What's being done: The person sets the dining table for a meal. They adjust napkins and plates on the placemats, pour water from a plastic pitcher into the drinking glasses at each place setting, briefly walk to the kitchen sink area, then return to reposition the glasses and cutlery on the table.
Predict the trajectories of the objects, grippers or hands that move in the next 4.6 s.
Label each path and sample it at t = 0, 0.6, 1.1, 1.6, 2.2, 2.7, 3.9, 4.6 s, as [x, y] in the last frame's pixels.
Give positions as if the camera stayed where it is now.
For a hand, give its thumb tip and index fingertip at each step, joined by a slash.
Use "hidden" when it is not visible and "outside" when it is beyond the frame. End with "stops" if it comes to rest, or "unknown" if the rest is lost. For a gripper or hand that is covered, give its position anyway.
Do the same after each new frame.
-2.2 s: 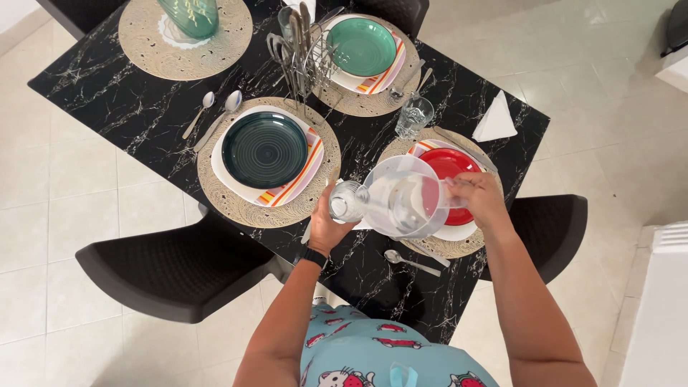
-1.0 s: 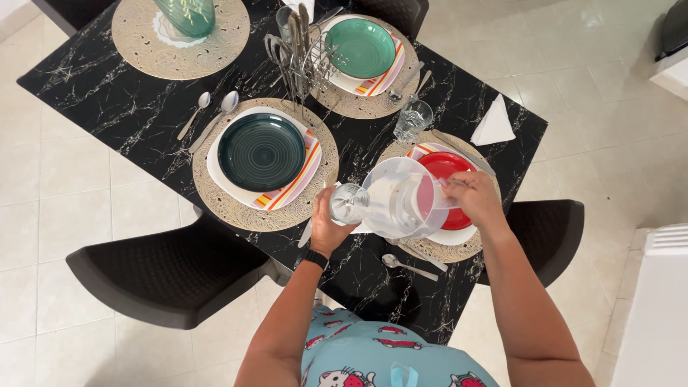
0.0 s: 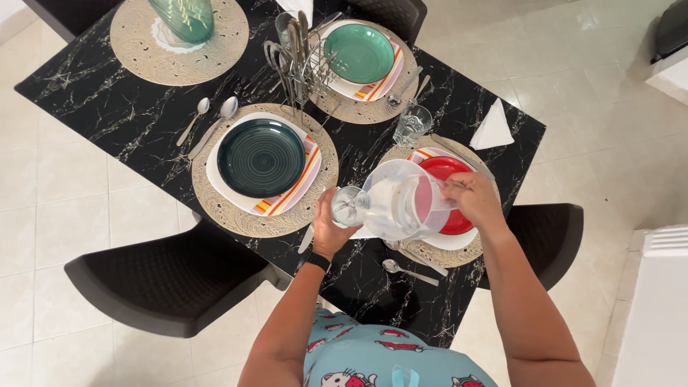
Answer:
clear plastic pitcher: [405, 200] [407, 200] [405, 199] [402, 197] [402, 197] [400, 211] [400, 224] [457, 306]
clear drinking glass: [348, 206] [349, 206] [349, 205] [346, 205] [346, 202] [341, 195] [335, 198] [335, 198]
left hand: [361, 223]/[334, 188] [363, 223]/[336, 188] [361, 223]/[335, 188] [360, 222]/[332, 187] [360, 219]/[331, 185] [358, 212]/[327, 179] [347, 206]/[314, 180] [424, 313]/[417, 287]
right hand: [442, 184]/[442, 195] [440, 183]/[443, 198] [437, 181]/[441, 196] [433, 180]/[437, 192] [439, 184]/[439, 193] [446, 222]/[442, 227] [451, 237]/[443, 238] [502, 321]/[495, 328]

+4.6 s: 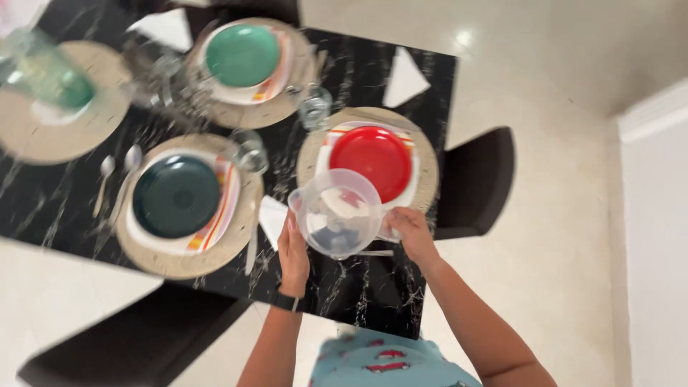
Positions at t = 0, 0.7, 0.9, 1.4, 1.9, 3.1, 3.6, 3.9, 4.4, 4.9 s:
clear plastic pitcher: [339, 213] [442, 175] [456, 151] [523, 58] outside outside outside outside [94, 52] [126, 111]
left hand: [293, 224]/[297, 205] [457, 177]/[450, 163] [478, 147]/[472, 137] [562, 12]/[549, 14] outside outside outside outside outside [83, 62]/[91, 81]
right hand: [391, 217]/[387, 226] [551, 174]/[546, 190] [567, 136]/[561, 153] [652, 10]/[640, 30] outside outside outside outside outside outside

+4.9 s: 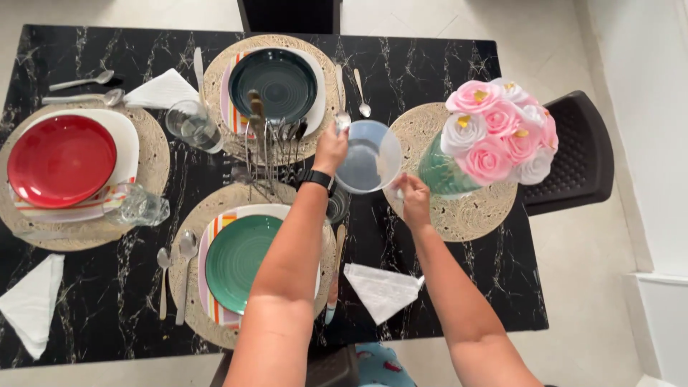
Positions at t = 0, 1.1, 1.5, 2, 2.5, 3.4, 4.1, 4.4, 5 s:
clear plastic pitcher: [365, 157] [352, 165] [340, 165] stops
left hand: [345, 129]/[337, 122] [323, 192]/[312, 173] [227, 346]/[218, 317] outside outside outside outside outside outside
right hand: [403, 175]/[393, 186] [379, 195]/[384, 174] [293, 309]/[290, 287] outside outside [318, 386]/[349, 335] outside/[490, 347] [429, 381]/[453, 328] outside/[182, 347]

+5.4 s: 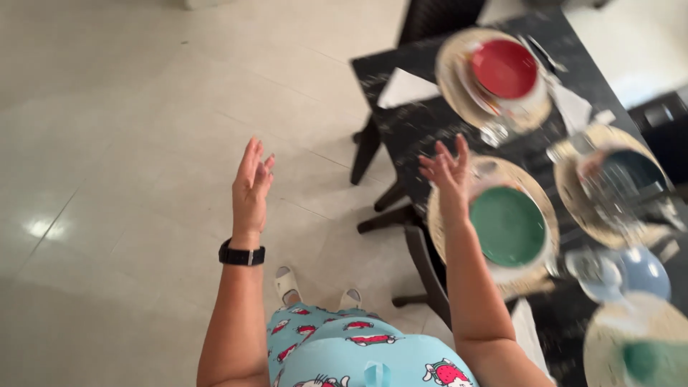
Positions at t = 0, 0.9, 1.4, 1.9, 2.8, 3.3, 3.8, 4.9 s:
left hand: [262, 165]/[251, 140] [47, 201]/[11, 197] [20, 127]/outside outside outside outside outside outside
right hand: [441, 159]/[461, 137] [129, 131]/[114, 101] [56, 88]/[28, 63] outside outside outside outside outside

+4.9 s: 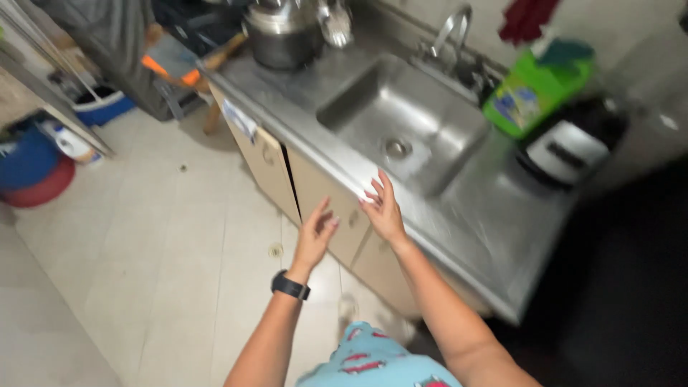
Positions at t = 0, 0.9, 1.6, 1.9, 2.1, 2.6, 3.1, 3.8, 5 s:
left hand: [337, 224]/[327, 200] [359, 200]/[362, 178] [354, 228]/[358, 187] [358, 254]/[361, 207] [355, 276]/[367, 227] outside outside outside unknown
right hand: [362, 202]/[382, 172] [360, 199]/[392, 180] [387, 241]/[434, 244] [377, 264]/[432, 267] [389, 290]/[443, 313] outside outside outside unknown

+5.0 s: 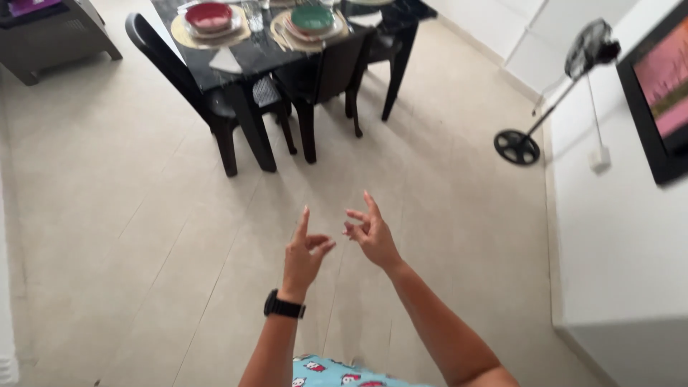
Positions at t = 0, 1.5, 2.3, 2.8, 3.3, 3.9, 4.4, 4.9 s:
left hand: [333, 243]/[305, 207] outside [328, 4]/[313, 2] [329, 9]/[319, 1] [325, 3]/[323, 4] [326, 6]/[325, 8] outside [231, 9]/[224, 10]
right hand: [353, 224]/[368, 192] outside outside outside outside outside outside [265, 0]/outside

